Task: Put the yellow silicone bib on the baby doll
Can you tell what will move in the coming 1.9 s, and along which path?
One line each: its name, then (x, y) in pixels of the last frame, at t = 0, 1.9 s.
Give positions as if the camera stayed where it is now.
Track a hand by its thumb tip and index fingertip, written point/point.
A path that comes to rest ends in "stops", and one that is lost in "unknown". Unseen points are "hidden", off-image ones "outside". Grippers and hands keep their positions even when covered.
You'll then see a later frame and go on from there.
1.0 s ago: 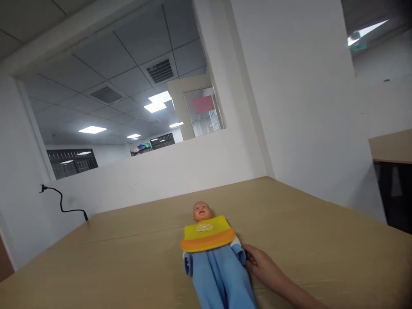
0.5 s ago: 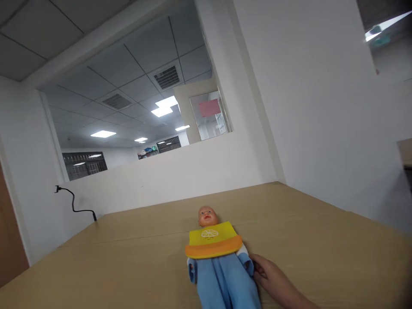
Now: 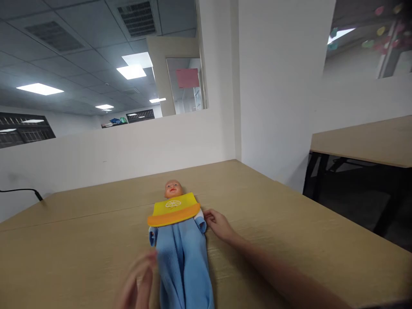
yellow silicone bib with orange pocket: (174, 209) (178, 217)
left hand: (148, 253)/(151, 248) (164, 198)/(167, 200)
right hand: (208, 221)/(203, 218) (188, 195)/(189, 199)

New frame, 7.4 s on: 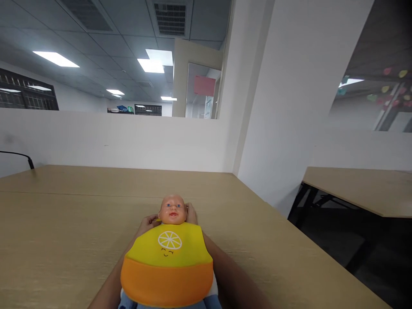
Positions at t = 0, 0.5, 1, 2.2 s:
yellow silicone bib with orange pocket: (168, 259) (169, 259) (169, 256) (184, 233)
left hand: (164, 221)/(163, 217) (162, 224)/(162, 217) (154, 213)/(153, 214) unknown

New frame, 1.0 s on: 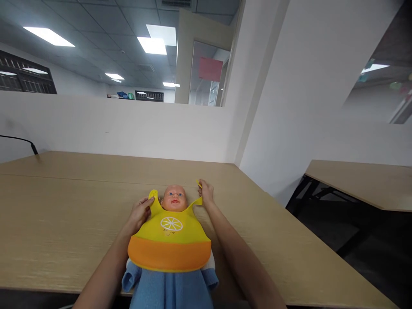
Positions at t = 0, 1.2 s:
yellow silicone bib with orange pocket: (170, 238) (184, 218)
right hand: (200, 179)/(200, 184) (203, 164)/(207, 163)

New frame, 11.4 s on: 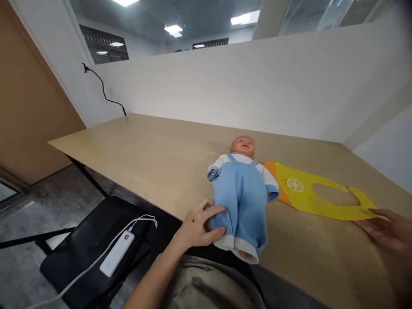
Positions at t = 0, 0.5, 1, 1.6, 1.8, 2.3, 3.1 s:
yellow silicone bib with orange pocket: hidden hidden (365, 183) (245, 165) (245, 163) (240, 167) (236, 168)
left hand: (226, 232)/(228, 209) (223, 224)/(224, 204) (213, 190)/(215, 184) (211, 146)/(217, 151) (222, 141)/(226, 149) (222, 153)/(218, 157) (228, 144)/(224, 146)

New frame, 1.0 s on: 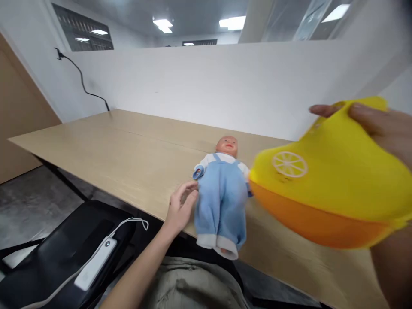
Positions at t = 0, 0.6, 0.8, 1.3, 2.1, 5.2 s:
yellow silicone bib with orange pocket: (325, 182) (228, 165) (228, 164) (224, 167) (221, 168) (221, 174)
left hand: (198, 190)/(199, 184) (195, 147)/(202, 151) (207, 142)/(211, 149) (207, 153)/(203, 157) (214, 144)/(210, 146) unknown
right hand: (344, 108)/(323, 111) (263, 120)/(259, 119) (254, 127)/(253, 127) (242, 150)/(241, 153) (239, 154)/(240, 156) (234, 151)/(231, 150)

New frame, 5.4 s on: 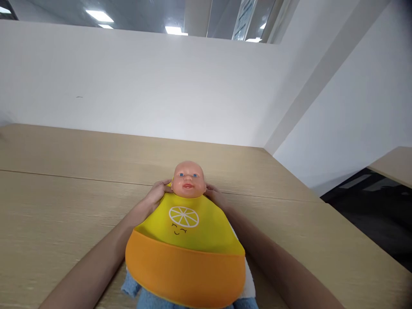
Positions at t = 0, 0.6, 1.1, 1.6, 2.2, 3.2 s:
left hand: (176, 192)/(180, 180) (176, 187)/(173, 176) (172, 186)/(168, 169) (171, 189)/(171, 171) (171, 189)/(174, 180) (168, 191)/(170, 189)

